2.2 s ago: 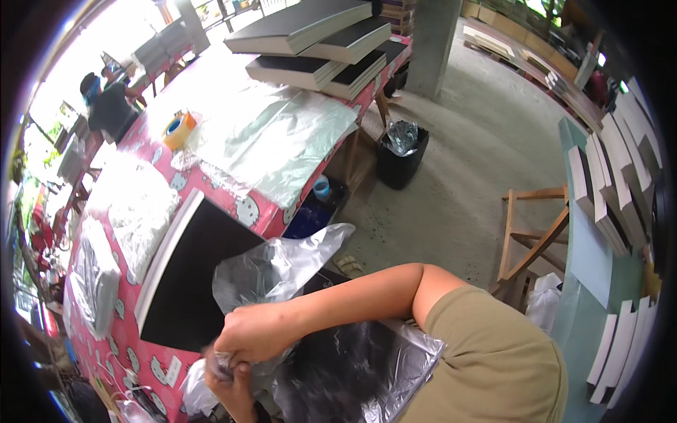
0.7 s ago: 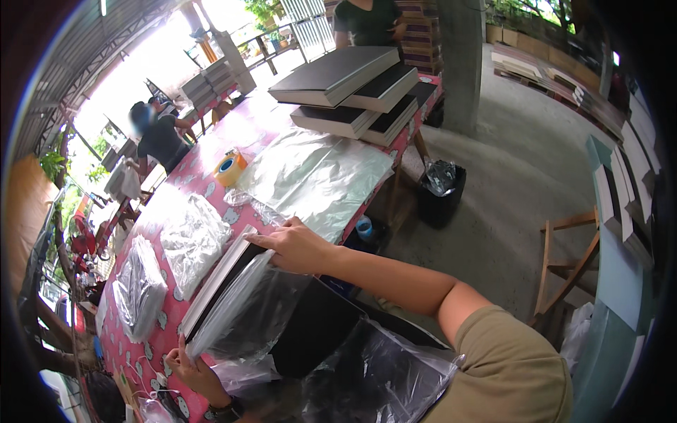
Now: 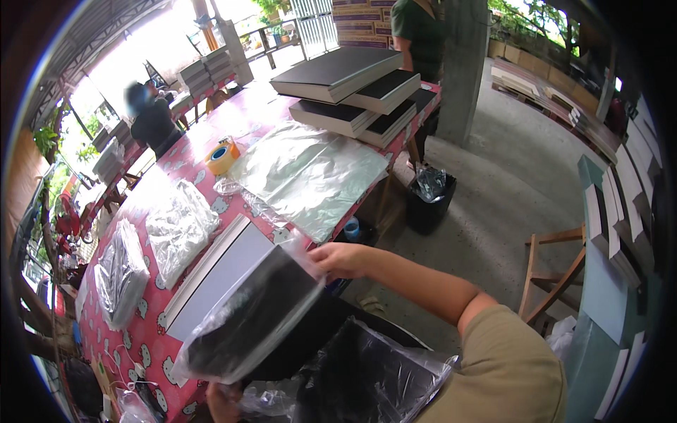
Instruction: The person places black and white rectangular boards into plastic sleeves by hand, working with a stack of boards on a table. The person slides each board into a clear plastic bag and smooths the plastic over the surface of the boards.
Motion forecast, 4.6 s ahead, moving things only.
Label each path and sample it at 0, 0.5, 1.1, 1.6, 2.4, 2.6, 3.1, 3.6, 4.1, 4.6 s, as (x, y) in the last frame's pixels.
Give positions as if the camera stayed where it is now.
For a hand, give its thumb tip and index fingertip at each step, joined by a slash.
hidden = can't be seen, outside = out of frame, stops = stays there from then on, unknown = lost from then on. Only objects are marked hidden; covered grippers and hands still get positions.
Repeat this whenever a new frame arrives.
black and white board: (259, 317) (369, 379) stops
clear plastic sleeve: (254, 315) (379, 374) stops
clear plastic sleeve: hidden hidden hidden (266, 389) (289, 351) (285, 356) (274, 359) (273, 370) (311, 324) (256, 334)
left hand: (214, 379)/(224, 371) (293, 385)/(297, 386) (258, 388)/(261, 389) (216, 382)/(220, 368) (229, 345)/(228, 336) (229, 352)/(226, 342) (226, 359)/(234, 345) (268, 370)/(248, 346) (229, 384)/(219, 368) (195, 360)/(175, 342)
right hand: (314, 270)/(305, 270) (360, 309)/(356, 305) (425, 170)/(429, 152) (377, 175)/(379, 171) (257, 331)/(262, 326) (258, 338)/(262, 332) (261, 340)/(263, 337) (254, 352)/(262, 347) (313, 252)/(288, 264) (306, 252)/(287, 239)

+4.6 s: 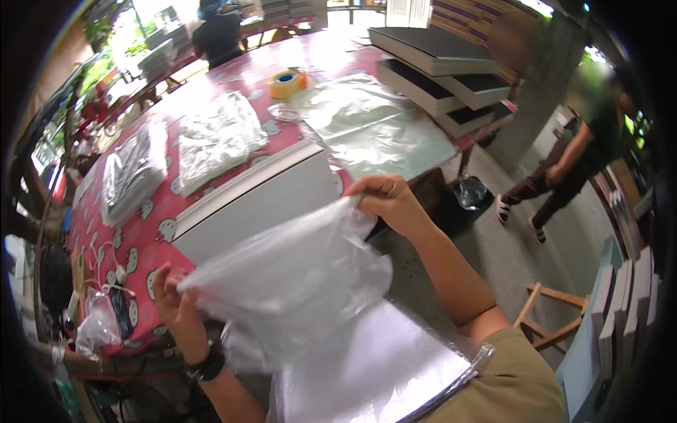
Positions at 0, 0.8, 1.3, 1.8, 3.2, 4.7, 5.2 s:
black and white board: (270, 211) (274, 270) (316, 314) (364, 372) stops
clear plastic sleeve: (291, 286) (268, 279) (316, 314) (373, 375) stops
clear plastic sleeve: hidden hidden hidden hidden (395, 148) (258, 291) (294, 301)
left hand: (186, 292)/(168, 265) (154, 273)/(164, 261) (250, 341)/(256, 337) (261, 328)/(260, 332) (212, 326)/(184, 311) (262, 274)/(257, 266) (272, 269)/(274, 264)
right hand: (358, 207)/(341, 186) (341, 157)/(331, 161) (380, 266)/(374, 266) (370, 248)/(370, 239) (374, 178)/(365, 172) (284, 279)/(279, 258) (286, 258)/(288, 255)

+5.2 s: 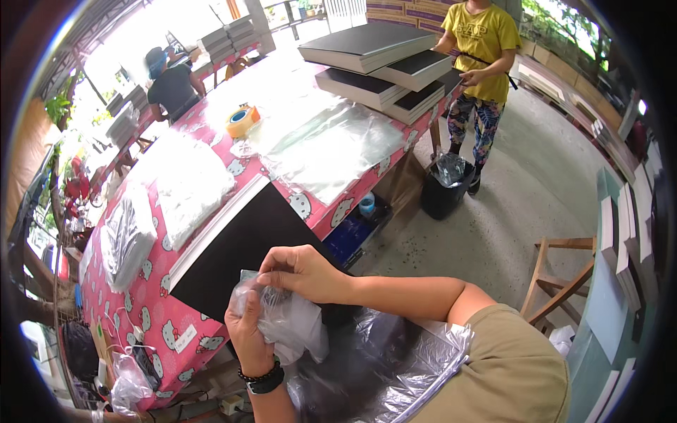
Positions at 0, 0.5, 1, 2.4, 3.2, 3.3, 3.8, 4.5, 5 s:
black and white board: (243, 249) (243, 249) (243, 249) (243, 249) (250, 290) (249, 292) (271, 311) (384, 375) (381, 383)
clear plastic sleeve: (280, 317) (288, 315) (282, 323) (295, 353) (209, 301) (204, 299) (262, 315) (392, 381) (387, 390)
left hand: (254, 293)/(257, 289) (238, 298)/(250, 294) (240, 299)/(261, 296) (209, 371)/(225, 361) (181, 304)/(158, 287) (178, 304)/(156, 286) (205, 352)/(212, 342) (289, 351)/(293, 354) (296, 359)/(294, 358)
right hand: (264, 281)/(266, 279) (264, 303)/(267, 292) (275, 292)/(272, 288) (374, 343)/(362, 344) (298, 197)/(279, 174) (297, 197)/(276, 171) (327, 234)/(314, 230) (365, 274)/(369, 278) (368, 295)/(369, 293)

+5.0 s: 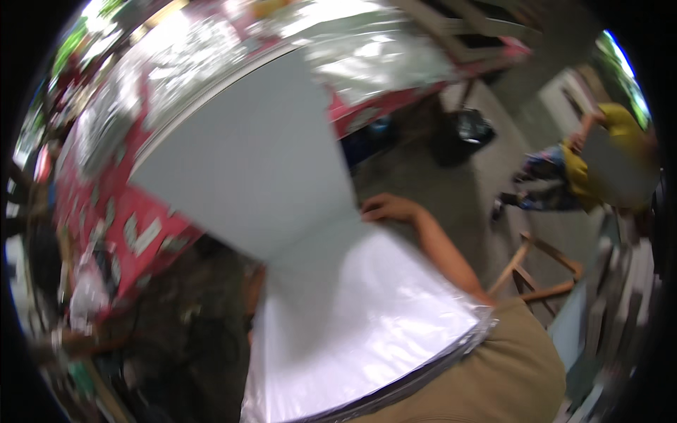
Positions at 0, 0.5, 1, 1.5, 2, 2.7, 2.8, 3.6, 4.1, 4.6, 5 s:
black and white board: (354, 323) (334, 298) (342, 325) stops
clear plastic sleeve: (360, 333) (337, 304) (361, 335) stops
clear plastic sleeve: hidden hidden hidden (297, 233) (278, 235) (287, 239) (291, 239) (277, 243) (274, 239) (275, 268) (317, 214)
left hand: (266, 271)/(264, 269) (257, 260)/(256, 259) (150, 216)/(159, 191) (245, 195)/(238, 172) (218, 206)/(233, 194) (233, 199)/(237, 188) (238, 204)/(241, 194) (262, 237)/(265, 232) (232, 220)/(254, 231) (217, 265)/(255, 271) (186, 271)/(202, 274)
right hand: (365, 219)/(365, 217) (353, 199)/(354, 197) (354, 190)/(354, 187) (283, 206)/(282, 186) (269, 209)/(275, 194) (304, 214)/(302, 208) (309, 221)/(308, 213) (281, 221)/(285, 214) (274, 195)/(285, 199) (297, 218)/(301, 214) (437, 119)/(426, 125)

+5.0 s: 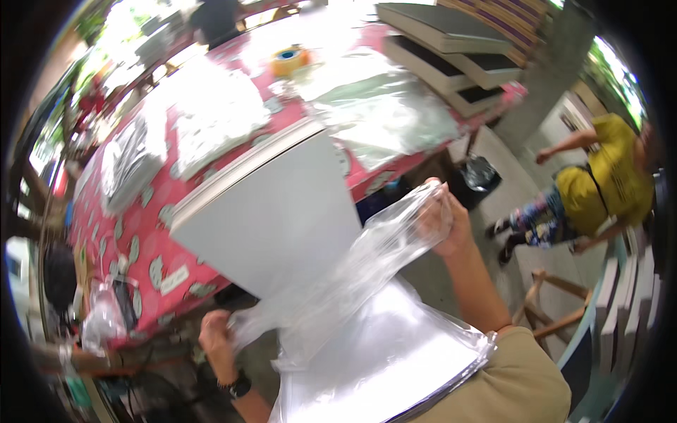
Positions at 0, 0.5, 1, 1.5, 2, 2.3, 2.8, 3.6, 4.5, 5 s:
black and white board: (275, 217) (275, 217) (275, 217) (275, 217) (275, 217) (275, 217) (293, 255) (338, 287) (371, 359) (352, 377)
clear plastic sleeve: (344, 275) (558, 298) (307, 306) (300, 320) (304, 341) (291, 314) (282, 243) (347, 282) (379, 365) (365, 380)
clear plastic sleeve: hidden hidden hidden hidden hidden hidden hidden (257, 300) (251, 309) (216, 311)
left hand: (214, 315)/(228, 320) (162, 340)/(170, 330) (332, 320)/(313, 285) (211, 327)/(237, 312) (197, 344)/(214, 323) (182, 329)/(167, 274) (180, 267)/(179, 262) (285, 313)/(281, 309) (291, 341)/(296, 331) (213, 300)/(202, 273)
right hand: (448, 188)/(439, 195) (555, 317)/(558, 317) (317, 307)/(320, 300) (419, 277)/(391, 280) (442, 258)/(403, 288) (389, 259)/(365, 251) (375, 166)/(383, 173) (380, 245)/(381, 242) (395, 280)/(380, 279) (401, 371)/(363, 381)

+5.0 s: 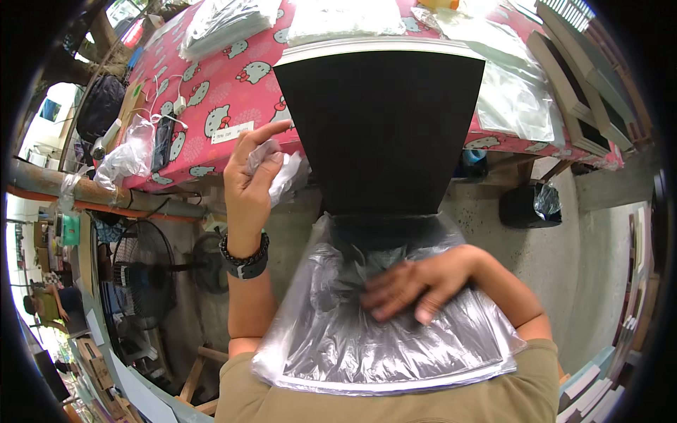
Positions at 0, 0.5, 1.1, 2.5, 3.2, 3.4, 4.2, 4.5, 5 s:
black and white board: (381, 132) (381, 132) (381, 132) (381, 132) (385, 164) (395, 223) (394, 297) stops
clear plastic sleeve: (277, 171) (307, 178) (359, 178) (339, 232) (479, 117) (424, 211) (402, 314) (394, 308) (394, 308)
left hand: (280, 157)/(283, 124) (341, 132)/(355, 99) (362, 152)/(365, 165) (193, 193)/(225, 167) (255, 146)/(248, 124) (257, 209)/(270, 212) (322, 214)/(322, 221) (317, 224)/(317, 226) (298, 232)/(299, 230)
right hand: (428, 324)/(383, 318) (367, 176)/(368, 163) (385, 157)/(391, 161) (466, 266)/(441, 260) (521, 147)/(523, 133) (508, 187)/(496, 177) (436, 198)/(437, 195) (478, 173)/(478, 170) (527, 101)/(532, 93)

